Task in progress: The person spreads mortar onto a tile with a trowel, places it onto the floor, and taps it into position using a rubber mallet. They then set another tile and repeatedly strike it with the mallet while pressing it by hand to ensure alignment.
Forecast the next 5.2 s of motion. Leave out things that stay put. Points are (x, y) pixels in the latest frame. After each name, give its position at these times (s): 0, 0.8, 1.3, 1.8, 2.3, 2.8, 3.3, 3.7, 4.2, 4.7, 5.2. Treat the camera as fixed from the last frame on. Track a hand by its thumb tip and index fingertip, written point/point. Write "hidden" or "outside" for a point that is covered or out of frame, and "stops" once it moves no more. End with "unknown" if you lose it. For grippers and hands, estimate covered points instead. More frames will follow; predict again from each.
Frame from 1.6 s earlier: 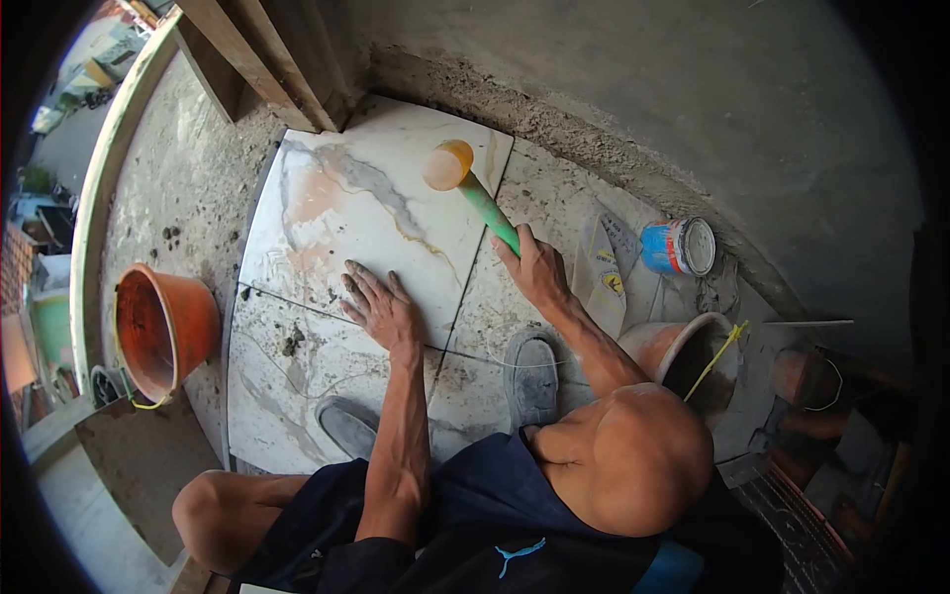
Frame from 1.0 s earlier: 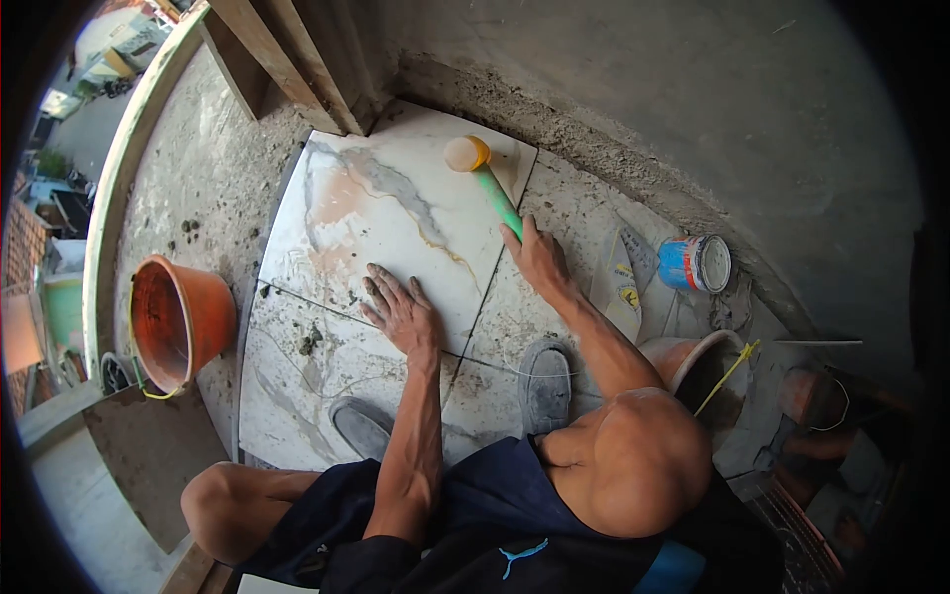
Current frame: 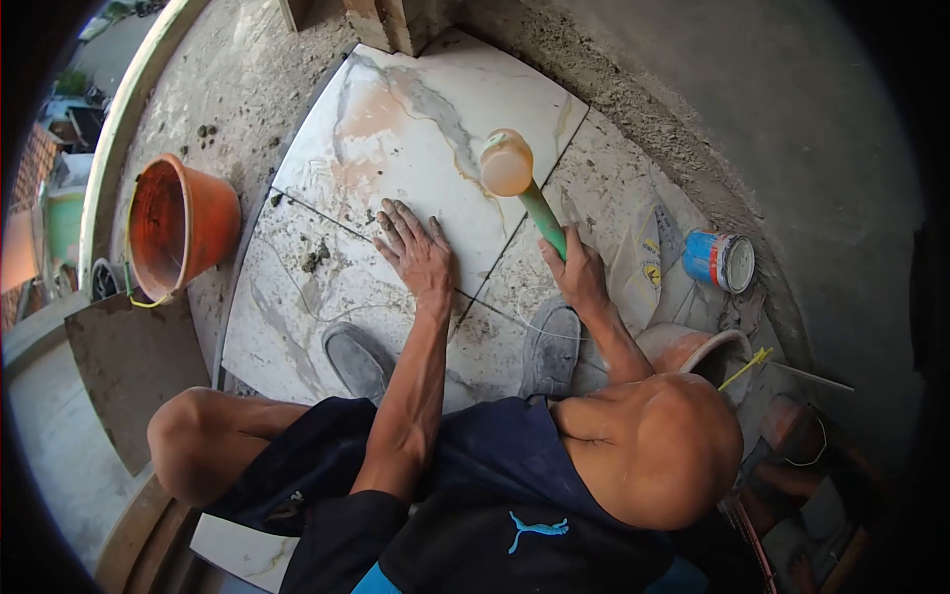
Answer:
rubber mallet with green handle and amber head: (530, 196) (475, 174) (407, 102) (403, 90) (391, 113) (371, 148) (393, 136) (432, 130) (458, 155) (483, 182) (435, 220)
left hand: (433, 222)/(396, 205) (417, 217)/(375, 204) (345, 177)/(309, 167) (343, 175)/(306, 166) (342, 179)/(302, 171) (336, 186)/(294, 182) unknown
right hand: (542, 236)/(560, 239) (502, 221)/(524, 222) (430, 158)/(454, 157) (427, 147)/(453, 147) (420, 165)/(444, 165) (400, 184)/(424, 177) (420, 184)/(446, 178) (451, 181)/(475, 178) unknown

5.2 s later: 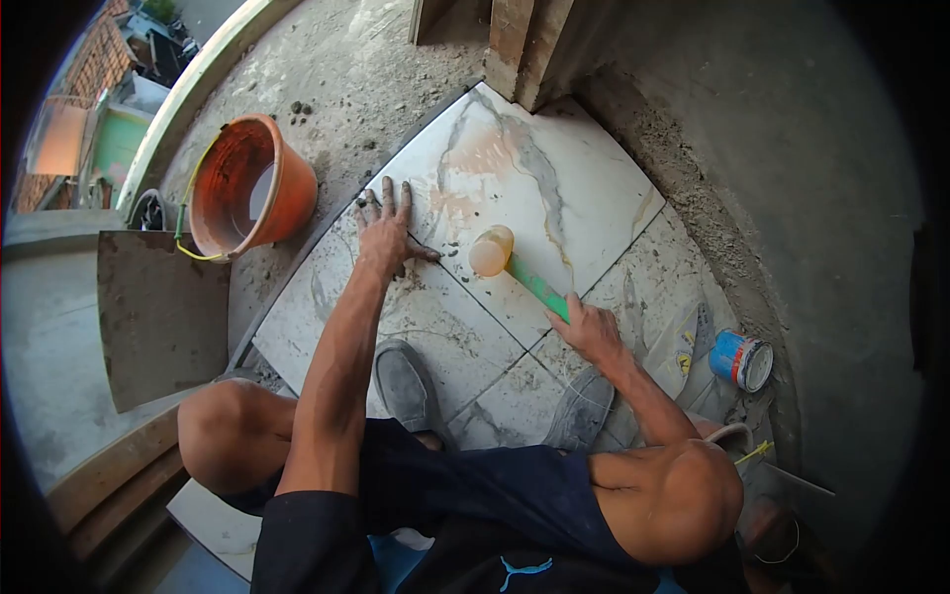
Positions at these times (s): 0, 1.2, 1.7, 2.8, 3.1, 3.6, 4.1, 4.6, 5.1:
rubber mallet with green handle and amber head: (521, 272) (531, 164) (558, 206) (557, 206) (564, 205) (551, 281) (549, 278) (573, 292) (560, 329)
right hand: (551, 314)/(574, 309) (534, 219)/(554, 224) (562, 264)/(578, 272) (563, 254)/(578, 264) (567, 263)/(583, 268) (573, 325)/(588, 325) (574, 327)/(592, 325) (596, 347)/(611, 344) (606, 363)/(617, 357)

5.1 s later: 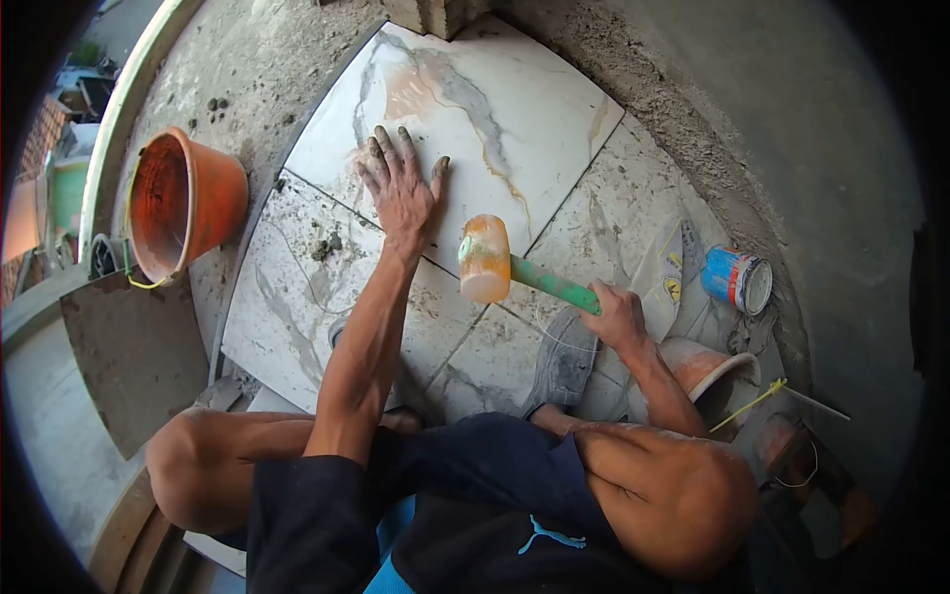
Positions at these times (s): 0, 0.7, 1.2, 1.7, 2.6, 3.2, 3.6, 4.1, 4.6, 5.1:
rubber mallet with green handle and amber head: (522, 272) (509, 280) (519, 290) (532, 275) (576, 162) (588, 155) (606, 132) (609, 143) (612, 155) (599, 146)
right hand: (582, 303)/(593, 294) (588, 307)/(597, 299) (588, 313)/(597, 300) (589, 304)/(602, 298) (593, 246)/(612, 249) (590, 231)/(604, 239) (591, 213)/(605, 216) unknown

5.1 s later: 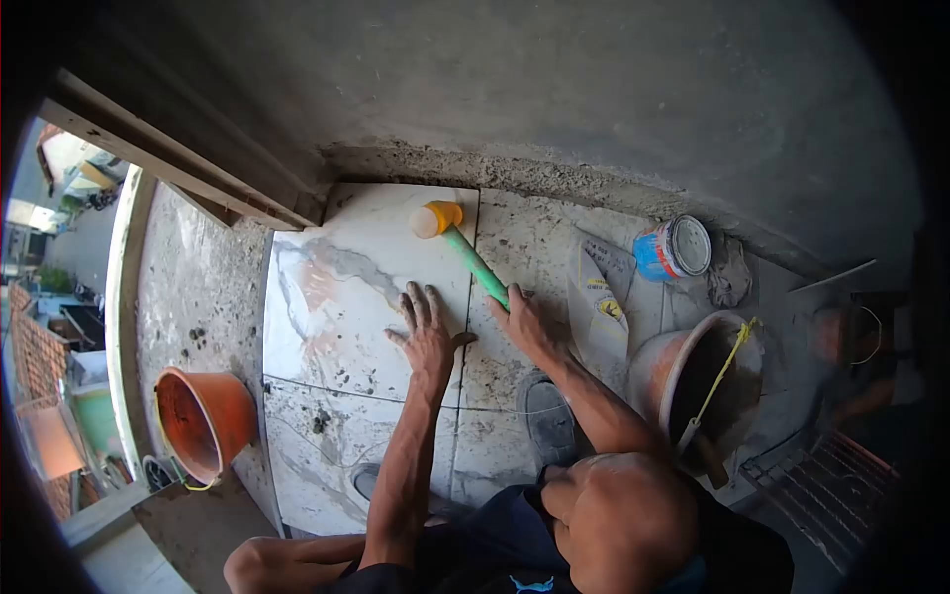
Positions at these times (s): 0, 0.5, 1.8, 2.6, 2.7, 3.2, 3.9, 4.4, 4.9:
rubber mallet with green handle and amber head: (459, 244) (463, 230) (456, 241) (446, 246) (455, 257) (441, 255) (484, 312) (462, 311) (492, 378)
right hand: (486, 301)/(507, 299) (488, 292)/(510, 292) (490, 300)/(512, 300) (489, 313)/(511, 312) (491, 313)/(514, 313) (488, 317)/(502, 306) (516, 342)/(524, 331) (512, 352)/(515, 340) (513, 372)/(521, 362)

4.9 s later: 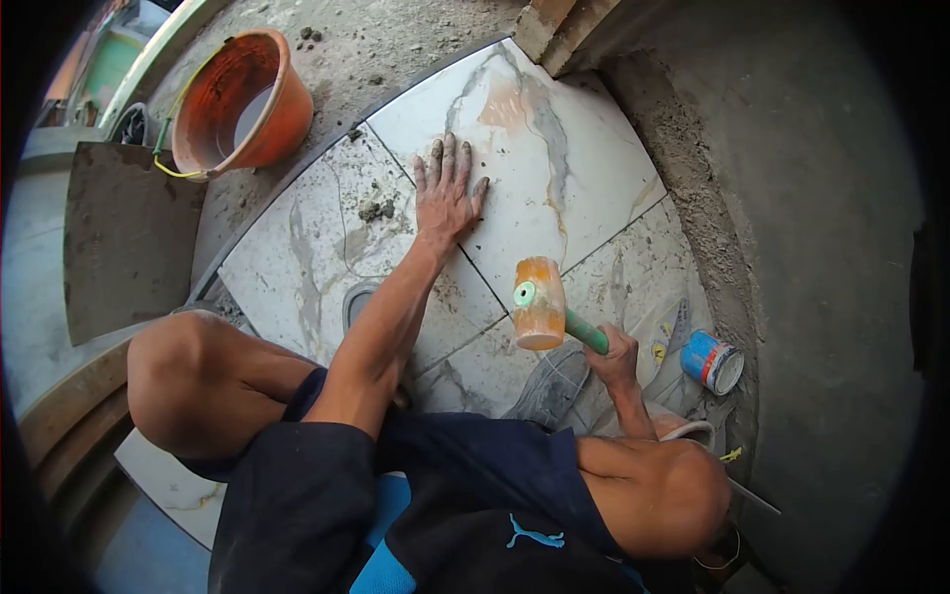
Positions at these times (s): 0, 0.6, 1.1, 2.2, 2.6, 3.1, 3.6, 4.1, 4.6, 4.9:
rubber mallet with green handle and amber head: (567, 322) (552, 291) (548, 270) (572, 283) (587, 291) (577, 274) (612, 235) (634, 210) (629, 187) (636, 170)
left hand: (484, 182)/(465, 144) (477, 181)/(464, 145) (475, 181)/(465, 146) (504, 193)/(496, 159) (503, 192)/(494, 158) unknown
right hand: (589, 333)/(601, 333) (595, 334)/(604, 329) (587, 321)/(595, 319) (593, 331)/(601, 330) (596, 325)/(603, 327) (596, 319)/(603, 321) (607, 292)/(615, 302) (622, 265)/(626, 282) (623, 237)/(628, 254) (621, 233)/(625, 248)

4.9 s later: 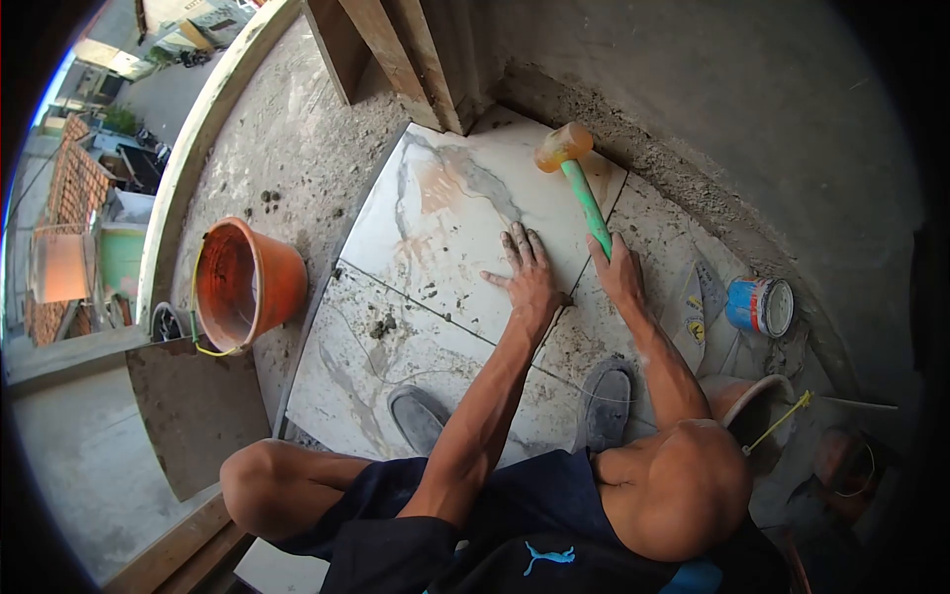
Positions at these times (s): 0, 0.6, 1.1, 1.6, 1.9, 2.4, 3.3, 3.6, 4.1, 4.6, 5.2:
rubber mallet with green handle and amber head: (574, 174) (544, 153) (535, 157) (530, 159) (535, 147) (534, 146) (589, 192) (609, 199) (605, 233) (602, 250) (601, 260)
right hand: (590, 243)/(606, 252) (559, 217)/(578, 221) (552, 216)/(571, 222) (551, 212)/(570, 219) (557, 206)/(575, 217) (558, 209)/(577, 216) (601, 261)/(617, 269) (613, 275)/(626, 284) (616, 302)/(630, 305) (616, 322)/(629, 324) (614, 321)/(630, 325)

